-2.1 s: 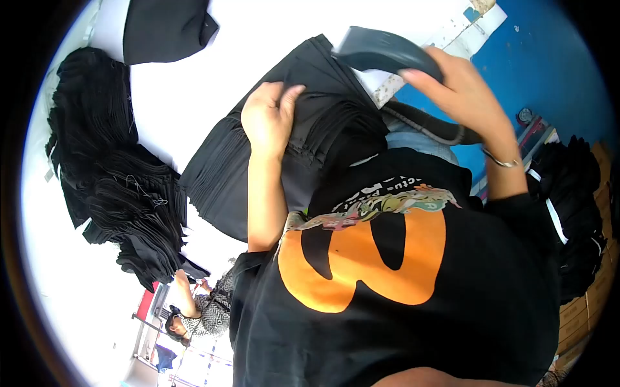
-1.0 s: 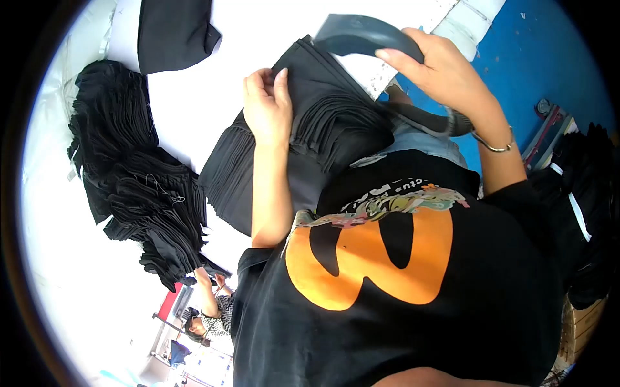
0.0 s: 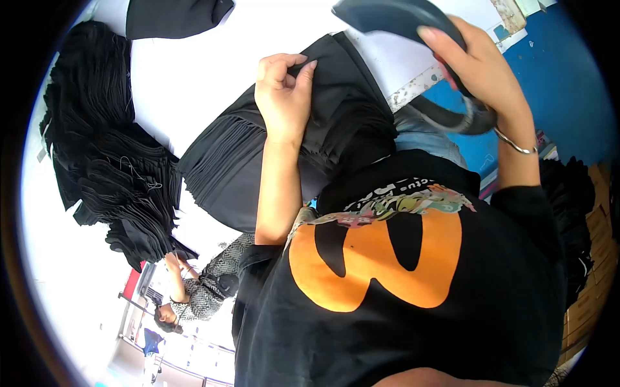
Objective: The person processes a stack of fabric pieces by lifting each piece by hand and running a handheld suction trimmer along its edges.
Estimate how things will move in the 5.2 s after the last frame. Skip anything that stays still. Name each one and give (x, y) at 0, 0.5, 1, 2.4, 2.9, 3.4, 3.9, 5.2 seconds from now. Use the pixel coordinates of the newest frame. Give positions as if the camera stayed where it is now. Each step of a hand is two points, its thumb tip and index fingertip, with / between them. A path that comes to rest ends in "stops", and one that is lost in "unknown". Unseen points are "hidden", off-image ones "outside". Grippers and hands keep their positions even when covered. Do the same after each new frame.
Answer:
dark grey handheld suction trimmer: (395, 16) (365, 43) (383, 21) (389, 17) (368, 47) (390, 51) (374, 69) (350, 49)
stack of black fabric pieces: (315, 121) (315, 127) (317, 126) (318, 127) (316, 136) (312, 140) (318, 134) (310, 139)
left hand: (311, 66)/(303, 56) (313, 65)/(304, 53) (321, 69)/(303, 68) (311, 68)/(304, 69) (310, 69)/(302, 67) (298, 84)/(291, 83) (312, 73)/(297, 66) (313, 71)/(300, 57)
right hand: (419, 32)/(424, 40) (383, 62)/(402, 57) (406, 37)/(418, 51) (426, 27)/(428, 54) (394, 57)/(403, 71) (415, 75)/(409, 73) (395, 94)/(415, 89) (371, 72)/(397, 78)

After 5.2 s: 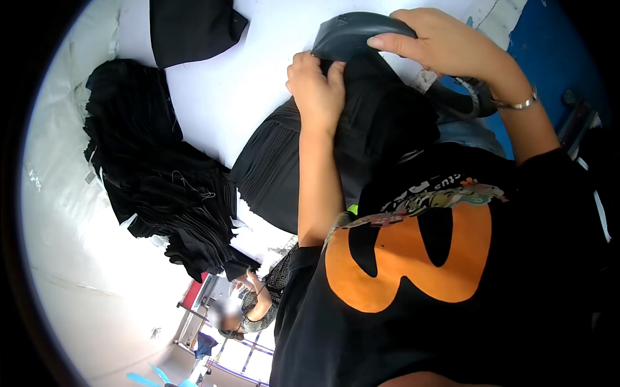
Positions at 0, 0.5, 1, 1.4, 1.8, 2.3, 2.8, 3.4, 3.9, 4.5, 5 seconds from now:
dark grey handheld suction trimmer: (360, 33) (398, 37) (376, 56) (369, 39) (380, 37) (405, 61) (372, 49) (381, 54) (386, 32) (386, 33) (418, 58)
left hand: (338, 65)/(322, 54) (332, 66)/(332, 58) (332, 75)/(330, 70) (330, 98)/(328, 93) (321, 120)/(327, 116) (345, 80)/(330, 74) (332, 74)/(326, 73) (339, 66)/(341, 57) (334, 68)/(334, 61) (356, 78)/(338, 67) (339, 74)/(334, 69)
right hand: (386, 49)/(416, 52) (419, 45)/(440, 57) (403, 68)/(407, 60) (392, 55)/(412, 59) (403, 55)/(420, 52) (417, 73)/(440, 69) (392, 66)/(413, 58) (403, 69)/(415, 60) (409, 50)/(423, 55) (409, 52)/(426, 52) (438, 70)/(451, 80)

